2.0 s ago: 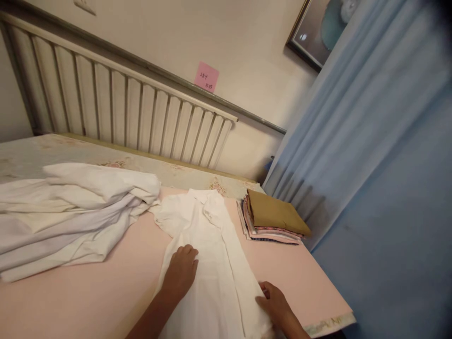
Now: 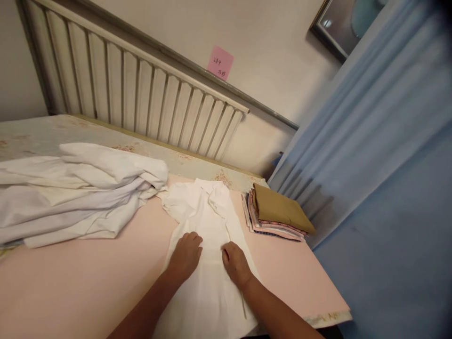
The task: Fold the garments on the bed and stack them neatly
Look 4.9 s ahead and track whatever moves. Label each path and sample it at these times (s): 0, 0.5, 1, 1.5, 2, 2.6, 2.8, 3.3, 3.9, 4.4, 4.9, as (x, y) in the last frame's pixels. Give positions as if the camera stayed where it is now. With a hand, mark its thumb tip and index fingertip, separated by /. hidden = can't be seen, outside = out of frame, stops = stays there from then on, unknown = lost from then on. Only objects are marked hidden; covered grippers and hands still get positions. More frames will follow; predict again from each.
left hand: (198, 246)/(202, 246) (199, 246)/(202, 246) (199, 246)/(203, 246) (199, 245)/(203, 246) (199, 246)/(202, 246) (199, 246)/(202, 246) (199, 246)/(203, 247) (179, 231)/(176, 224) (174, 232)/(176, 235) stops
right hand: (227, 251)/(221, 251) (226, 252)/(221, 252) (226, 254)/(224, 254) (224, 252)/(224, 254) (227, 268)/(225, 266) (230, 282)/(226, 284) (230, 281)/(226, 286) (233, 280)/(226, 284) (232, 280)/(225, 284) (232, 281)/(225, 285) (235, 253)/(232, 254)

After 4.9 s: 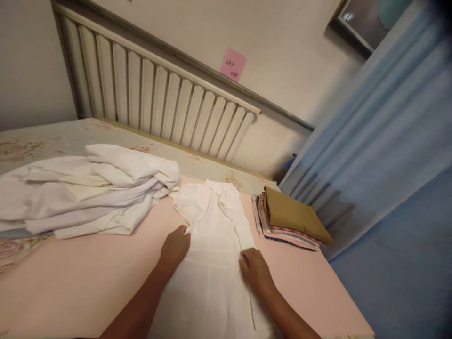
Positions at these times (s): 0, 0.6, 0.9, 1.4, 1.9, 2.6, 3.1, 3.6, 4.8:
white short-sleeved shirt: (213, 256) (212, 229) (210, 235) (212, 239) (218, 242) (228, 256) stops
left hand: (187, 233)/(188, 237) (189, 239)/(191, 235) (192, 246)/(193, 249) (208, 267)/(206, 268) (223, 308)/(227, 303) (202, 265)/(200, 270) (198, 295)/(200, 294) (217, 328)/(222, 302) (206, 319)/(214, 311)
right hand: (245, 257)/(241, 258) (177, 213)/(180, 208) (186, 201)/(185, 201) (213, 194)/(212, 196) (218, 201)/(220, 194) (270, 269)/(265, 269) (268, 294)/(264, 292) (262, 300)/(256, 282) (259, 306)/(253, 290)

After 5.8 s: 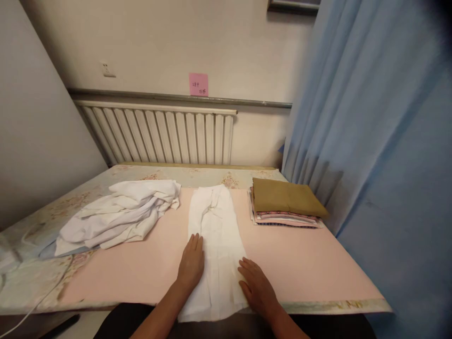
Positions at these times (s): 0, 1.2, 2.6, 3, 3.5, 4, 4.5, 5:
left hand: (201, 250)/(201, 238) (205, 260)/(200, 246) stops
right hand: (246, 280)/(238, 269) (242, 294)/(234, 275) (244, 299)/(232, 282) (230, 303)/(225, 290) (224, 259)/(226, 243) (223, 239)/(226, 226) (221, 229)/(226, 218) (220, 228)/(222, 218)

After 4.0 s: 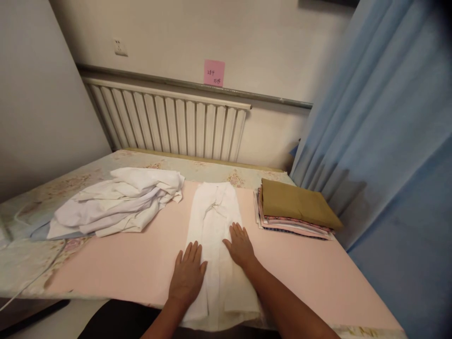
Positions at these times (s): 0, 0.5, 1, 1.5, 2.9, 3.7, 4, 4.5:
right hand: (225, 240)/(229, 227) (223, 228)/(229, 217) (223, 228)/(226, 217) (224, 238)/(228, 224) (267, 305)/(256, 285) (259, 297)/(247, 287) (259, 300)/(250, 295) (253, 306)/(244, 284)

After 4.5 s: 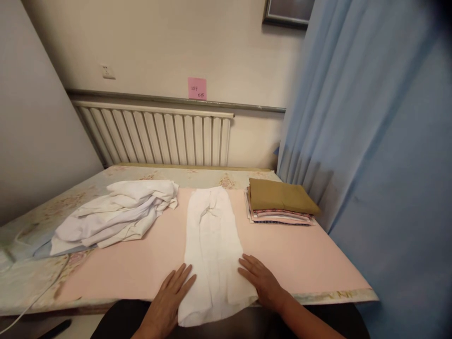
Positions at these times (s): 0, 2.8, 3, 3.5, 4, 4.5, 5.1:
white short-sleeved shirt: (213, 250) (212, 239) stops
left hand: (176, 299)/(197, 277) (191, 255)/(191, 254) (187, 265)/(188, 257) (184, 269)/(186, 257) (183, 271)/(183, 259) stops
right hand: (248, 288)/(238, 270) (242, 244)/(241, 250) (242, 244)/(242, 250) (246, 254)/(243, 252) stops

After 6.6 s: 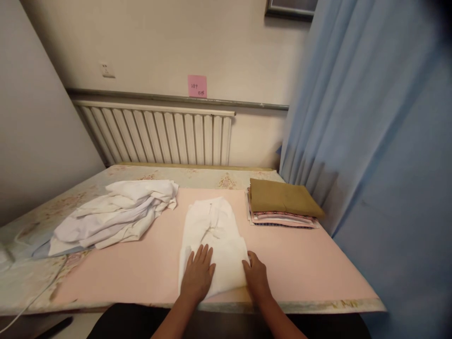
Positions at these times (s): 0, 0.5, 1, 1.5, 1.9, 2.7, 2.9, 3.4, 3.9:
left hand: (211, 263)/(212, 248) (211, 264)/(213, 248) (211, 264)/(213, 248) (208, 266)/(210, 250) (204, 270)/(206, 253) (185, 276)/(181, 263) (184, 280)/(183, 273) (187, 266)/(187, 270) (188, 246)/(189, 247)
right hand: (246, 261)/(245, 253) (223, 258)/(217, 246) (218, 261)/(215, 247) (220, 262)/(219, 246) (224, 263)/(222, 246) (230, 264)/(229, 249) stops

